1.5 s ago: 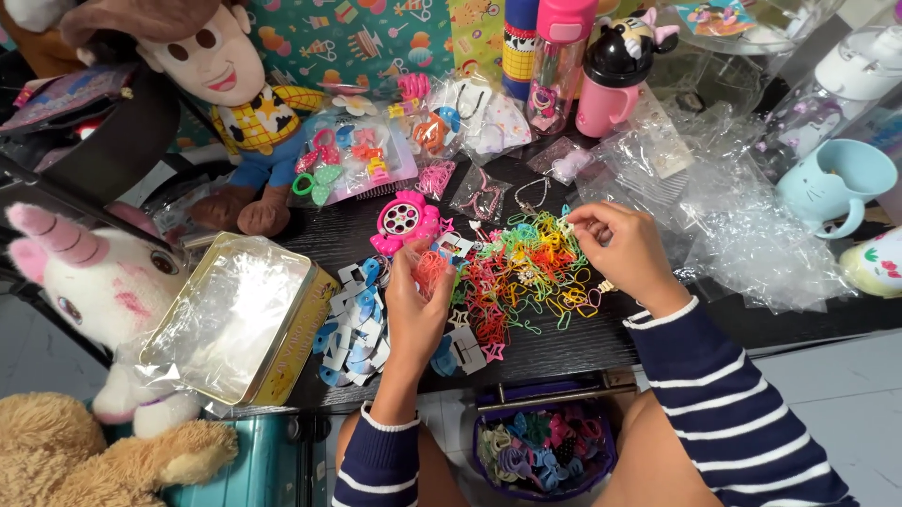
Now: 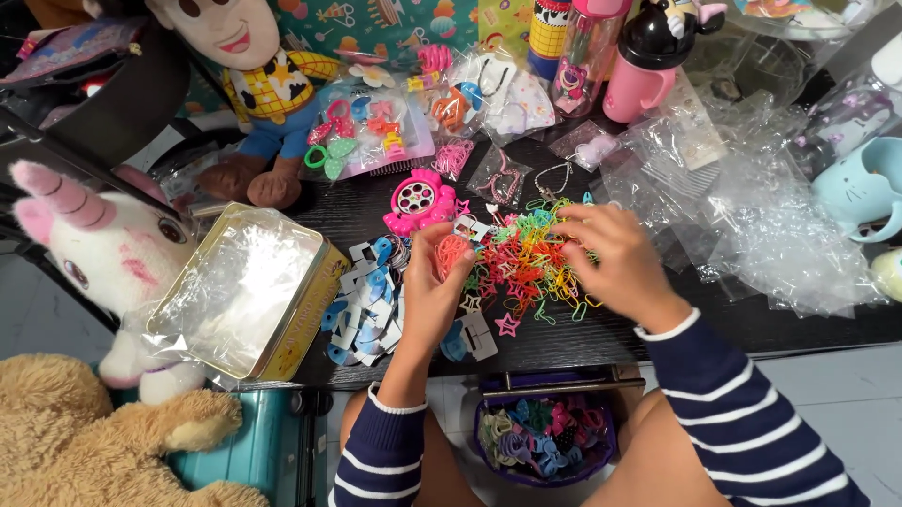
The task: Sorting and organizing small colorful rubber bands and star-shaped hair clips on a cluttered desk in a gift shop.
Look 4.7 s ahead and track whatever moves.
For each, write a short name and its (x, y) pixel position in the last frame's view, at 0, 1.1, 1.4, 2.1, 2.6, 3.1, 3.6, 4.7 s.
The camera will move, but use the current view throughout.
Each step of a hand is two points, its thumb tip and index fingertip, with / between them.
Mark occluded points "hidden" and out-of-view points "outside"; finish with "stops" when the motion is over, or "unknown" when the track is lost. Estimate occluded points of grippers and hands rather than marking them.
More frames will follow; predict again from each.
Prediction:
small clear bag of coral-pink rubber bands: (452, 255) (435, 255) (432, 255) (492, 269) (606, 207) (629, 217) (606, 236) (517, 285)
left hand: (470, 253)/(447, 226) (411, 236)/(431, 209) (401, 236)/(431, 208) (479, 292)/(462, 221) (454, 262)/(474, 262) (440, 261)/(445, 240) (477, 257)/(478, 236) (494, 257)/(495, 265)
right hand: (568, 243)/(555, 234) (585, 237)/(571, 236) (556, 264)/(538, 266) (492, 298)/(487, 246) (638, 192)/(616, 196) (671, 194)/(643, 196) (634, 205)/(612, 207) (539, 249)/(530, 256)

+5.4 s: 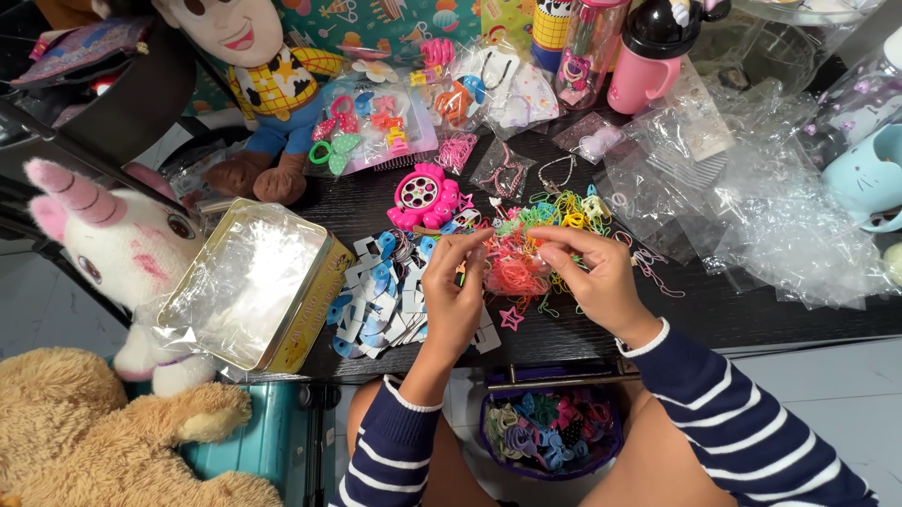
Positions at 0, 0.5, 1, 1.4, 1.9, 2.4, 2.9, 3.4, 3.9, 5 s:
small clear bag of coral-pink rubber bands: (514, 270) (516, 272) (524, 302) (517, 298) (525, 295) (458, 142) (427, 102) stops
left hand: (477, 249)/(491, 233) (477, 250)/(490, 251) (502, 275)/(517, 270) (490, 265)/(501, 260) (504, 264)/(513, 257) (433, 157)/(424, 153) (639, 161)/(643, 146) (695, 179)/(684, 170) (664, 147)/(676, 133) (598, 272)/(592, 239)
right hand: (540, 249)/(531, 234) (544, 253)/(540, 258) (528, 280)/(527, 288) (538, 278)/(547, 294) (608, 229)/(624, 266) (653, 212)/(661, 246) (695, 195)/(700, 181) (674, 213)/(690, 188) (672, 212)/(688, 175) (670, 213)/(645, 214)

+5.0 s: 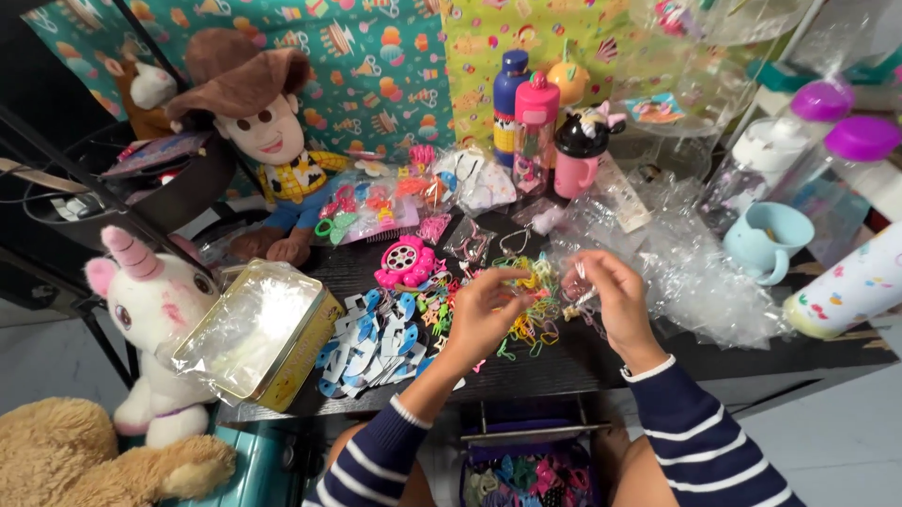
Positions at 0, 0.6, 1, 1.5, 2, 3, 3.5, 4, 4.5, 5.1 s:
small clear plastic bag for red rubber bands: (560, 286) (487, 326) (489, 322) (491, 344) (493, 320) (487, 319) (490, 309) (482, 317) (481, 318) (493, 313)
left hand: (535, 298)/(530, 274) (470, 291)/(476, 295) (476, 298)/(476, 295) (465, 314)/(483, 317) (484, 308)/(486, 311) (474, 298)/(495, 292) (452, 290)/(481, 281) (474, 302)/(474, 300) (463, 297)/(465, 300) (516, 352)/(490, 283)
right hand: (588, 257)/(573, 259) (503, 309)/(503, 307) (512, 294)/(512, 301) (512, 301)/(493, 317) (506, 299)/(510, 290) (505, 319)/(495, 317) (501, 306)/(490, 308) (509, 311)/(494, 296) (513, 306)/(501, 313) (516, 304)/(490, 295)

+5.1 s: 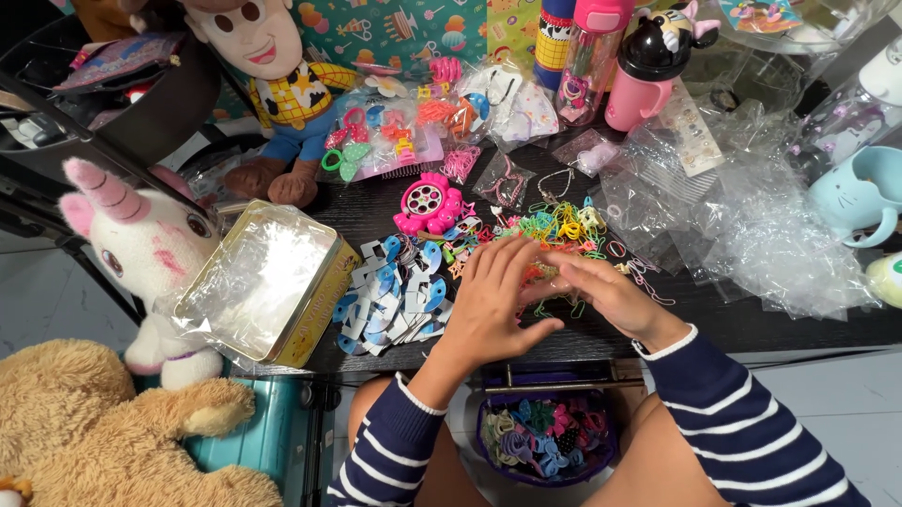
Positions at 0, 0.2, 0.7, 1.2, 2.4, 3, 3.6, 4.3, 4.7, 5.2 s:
small clear plastic bag for red rubber bands: (537, 277) (537, 274) (528, 272) (493, 255) (475, 253) (510, 264) (514, 269) (485, 255) (477, 255) (497, 254)
left hand: (565, 323)/(540, 245) (541, 297)/(529, 237) (524, 297)/(526, 248) (497, 276)/(481, 235) (475, 264)/(456, 228) (510, 284)/(501, 241) (514, 285)/(506, 240) (503, 268)/(483, 233) (492, 258)/(467, 227) (505, 274)/(487, 237)
right hand: (565, 266)/(530, 253) (568, 260)/(519, 257) (583, 261)/(530, 254) (583, 256)/(577, 243) (561, 245)/(554, 237) (539, 254)/(533, 252) (520, 264)/(514, 257) (560, 232)/(541, 231) (570, 260)/(565, 244) (566, 234)/(563, 227)

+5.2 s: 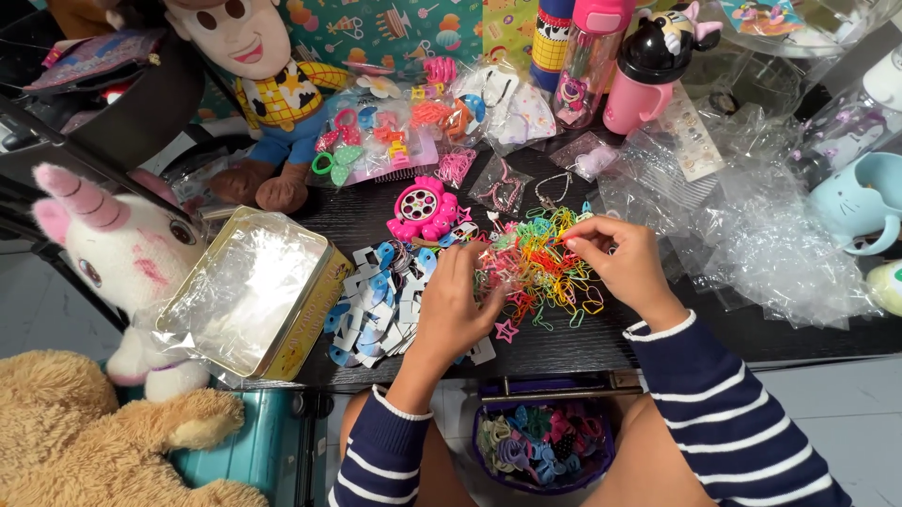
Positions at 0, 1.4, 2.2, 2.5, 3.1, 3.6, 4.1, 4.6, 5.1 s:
small clear plastic bag for red rubber bands: (498, 266) (515, 285) (514, 282) (512, 282) (483, 272) (497, 274) (500, 275) (503, 277) (474, 266)
left hand: (506, 286)/(488, 249) (516, 302)/(509, 256) (516, 305)/(509, 258) (515, 302)/(509, 256) (500, 281)/(479, 242) (496, 293)/(486, 250) (498, 294)/(487, 250) (513, 296)/(500, 253) (495, 271)/(470, 233)
right hand: (568, 245)/(565, 238) (517, 279)/(527, 280) (522, 283)/(533, 279) (521, 277)/(511, 276) (530, 303)/(530, 292) (550, 268)/(541, 255) (570, 246)/(555, 237) (526, 266)/(514, 249) (544, 299)/(546, 293)

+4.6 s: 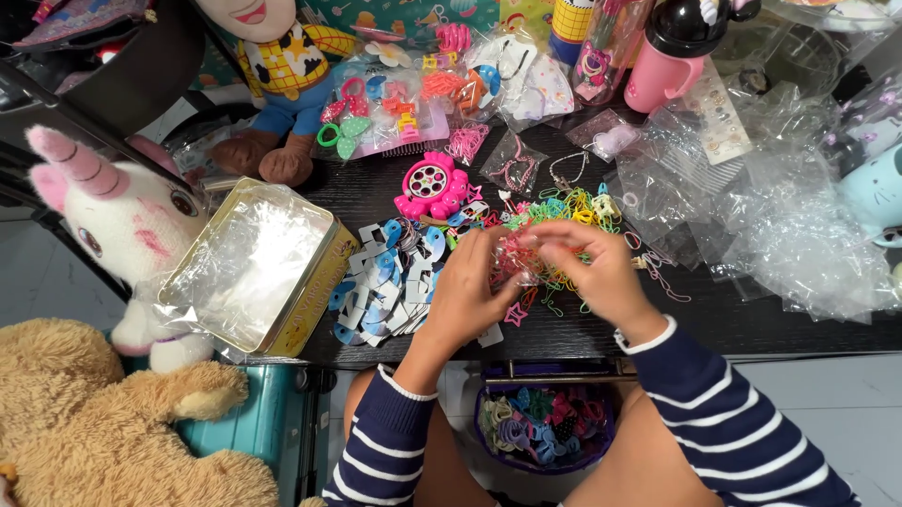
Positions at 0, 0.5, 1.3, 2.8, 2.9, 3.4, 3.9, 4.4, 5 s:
small clear plastic bag for red rubber bands: (513, 261) (483, 249) (490, 248) (475, 247) (477, 246) (488, 246) (510, 258) (484, 249) (488, 250)
left hand: (523, 280)/(511, 236) (505, 254)/(479, 213) (503, 259)/(481, 222) (498, 253)/(474, 221) (501, 253)/(475, 216) (512, 256)/(486, 217) (519, 271)/(506, 231) (510, 258)/(486, 217) (511, 257)/(488, 223)
right hand: (538, 249)/(526, 231) (553, 284)/(555, 277) (583, 244)/(572, 232) (581, 247)/(565, 249) (603, 235)/(583, 236) (574, 245)/(579, 238) (558, 240)/(560, 242) (610, 225)/(596, 224) (589, 238)/(594, 235)

